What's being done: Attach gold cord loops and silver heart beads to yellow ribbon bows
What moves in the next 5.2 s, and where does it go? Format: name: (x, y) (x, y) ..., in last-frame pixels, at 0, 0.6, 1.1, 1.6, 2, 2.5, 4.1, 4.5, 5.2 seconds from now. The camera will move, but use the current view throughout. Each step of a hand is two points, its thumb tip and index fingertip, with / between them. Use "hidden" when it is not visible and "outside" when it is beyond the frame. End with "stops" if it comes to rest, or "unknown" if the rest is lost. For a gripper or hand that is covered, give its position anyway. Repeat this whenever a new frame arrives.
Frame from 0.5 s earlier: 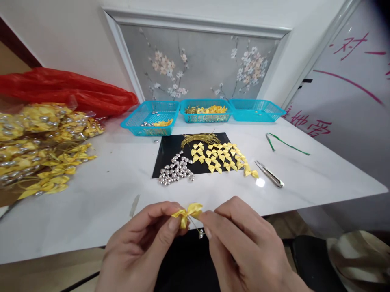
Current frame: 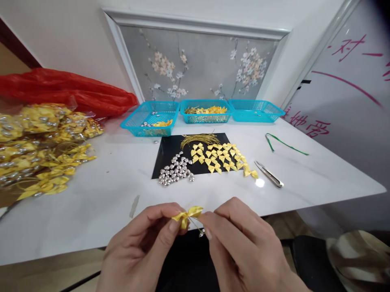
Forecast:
yellow ribbon bow with gold cord and silver bead: (186, 216) (190, 219) (189, 219) (190, 219) (190, 219) (190, 217) (197, 228) (198, 229) (196, 231)
left hand: (173, 220)/(172, 216) (177, 223)/(176, 221) (183, 219)/(180, 219) (183, 217)/(181, 220) (184, 223)/(184, 219) (184, 219)/(183, 217) unknown
right hand: (213, 225)/(197, 224) (212, 226)/(194, 225) (212, 225)/(195, 224) (213, 226)/(195, 229) (213, 226)/(198, 229) (213, 227)/(198, 229) (220, 228)/(199, 232) (223, 227)/(209, 237) (216, 230)/(201, 237)

